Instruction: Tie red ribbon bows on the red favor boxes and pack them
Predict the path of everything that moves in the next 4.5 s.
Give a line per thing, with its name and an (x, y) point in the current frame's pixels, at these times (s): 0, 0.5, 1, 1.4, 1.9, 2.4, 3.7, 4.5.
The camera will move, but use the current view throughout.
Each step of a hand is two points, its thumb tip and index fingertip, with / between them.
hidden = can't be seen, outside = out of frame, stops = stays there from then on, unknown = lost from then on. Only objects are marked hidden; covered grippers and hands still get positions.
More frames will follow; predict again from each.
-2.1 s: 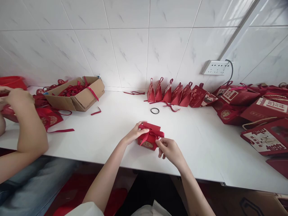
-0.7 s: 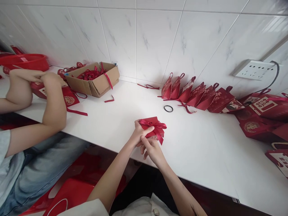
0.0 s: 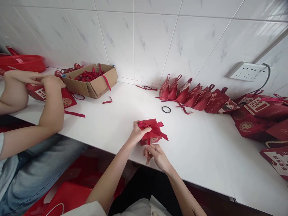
left hand: (151, 127)/(142, 123) (150, 125)/(141, 119) (143, 125)/(142, 127) (143, 126)/(140, 132) (143, 126)/(140, 131) (143, 125)/(140, 130) (152, 125)/(145, 121) (145, 122)/(138, 118)
right hand: (145, 144)/(147, 158) (150, 162)/(160, 168) (154, 119)/(163, 128) (159, 120)/(163, 129) (161, 120)/(163, 128) (143, 133)/(141, 128) (169, 130)/(164, 130) (172, 121)/(171, 132)

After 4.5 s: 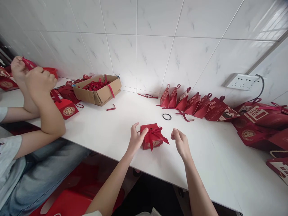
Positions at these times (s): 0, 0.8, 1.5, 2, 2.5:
left hand: (146, 128)/(140, 125) (141, 130)/(140, 136) (154, 135)/(144, 124) (147, 135)/(143, 125) (148, 140)/(145, 128)
right hand: (172, 128)/(171, 138) (161, 128)/(165, 137) (156, 143)/(160, 125) (154, 144)/(162, 124) (154, 143)/(162, 124)

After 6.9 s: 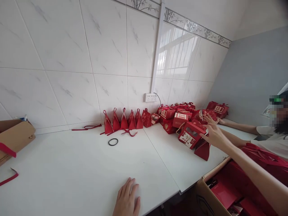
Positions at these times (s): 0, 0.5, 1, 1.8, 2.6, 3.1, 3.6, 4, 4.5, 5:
red favor box with bow and gold rope handles: (181, 119) (180, 119) (168, 132) (113, 192) (106, 197) (109, 198) (109, 201) (111, 199) (113, 199) (143, 161)
left hand: (135, 195)/(139, 185) (132, 198)/(138, 189) (134, 197)/(139, 190) (95, 192)/(93, 181) (89, 194)/(83, 189) (102, 191)/(97, 179) (95, 193)/(93, 212) (93, 198)/(94, 212) (78, 205)/(88, 206) (101, 200)/(102, 202)
right hand: (201, 131)/(201, 126) (177, 123)/(183, 112) unknown

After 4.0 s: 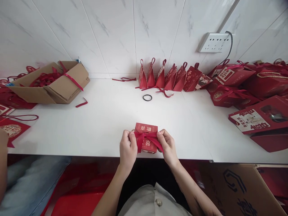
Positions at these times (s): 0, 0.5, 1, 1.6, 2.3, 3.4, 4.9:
red favor box with bow and gold rope handles: (146, 138) (147, 138) (184, 122) (195, 137) (200, 134) (234, 145) (260, 165)
left hand: (132, 132)/(133, 140) (122, 132)/(128, 135) (137, 135)/(137, 136) (195, 134)/(197, 116) (171, 105)/(177, 99) (212, 148)/(219, 151) (225, 156)/(231, 157)
right hand: (158, 131)/(159, 140) (150, 157)/(156, 126) (188, 124)/(174, 123) (201, 132)/(180, 133) (224, 141)/(203, 135) (220, 152)/(262, 142) (247, 172)/outside

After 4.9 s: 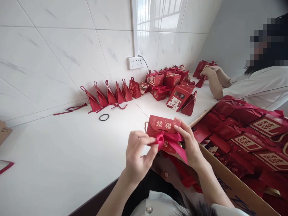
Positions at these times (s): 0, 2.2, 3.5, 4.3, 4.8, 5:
red favor box with bow and gold rope handles: (164, 134) (221, 110) hidden hidden hidden hidden
red window gift box with white cartoon panel: (178, 98) (178, 98) (132, 104) (112, 132) (115, 132) (113, 133)
left hand: (152, 139)/(153, 138) (152, 128)/(152, 132) (125, 113)/(124, 113) (109, 127)/(106, 133) (113, 124)/(114, 124) (109, 123)/(110, 128)
right hand: (171, 141)/(174, 125) (219, 118)/(228, 114) (137, 101)/(144, 94) (116, 116)/(115, 119) (115, 118)/(113, 120) (116, 124)/(111, 124)

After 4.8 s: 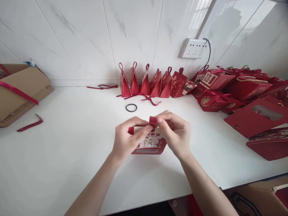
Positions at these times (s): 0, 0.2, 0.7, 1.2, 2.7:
red window gift box with white cartoon panel: (148, 140) (145, 141) (142, 141) (146, 140) (147, 141)
left hand: (150, 126)/(149, 126) (144, 123)/(143, 129) (142, 124)/(142, 131) (145, 127)/(145, 126) (145, 127)/(146, 130)
right hand: (158, 119)/(154, 122) (154, 129)/(150, 127) (151, 130)/(147, 132) (153, 125)/(150, 128) (153, 124)/(152, 130)

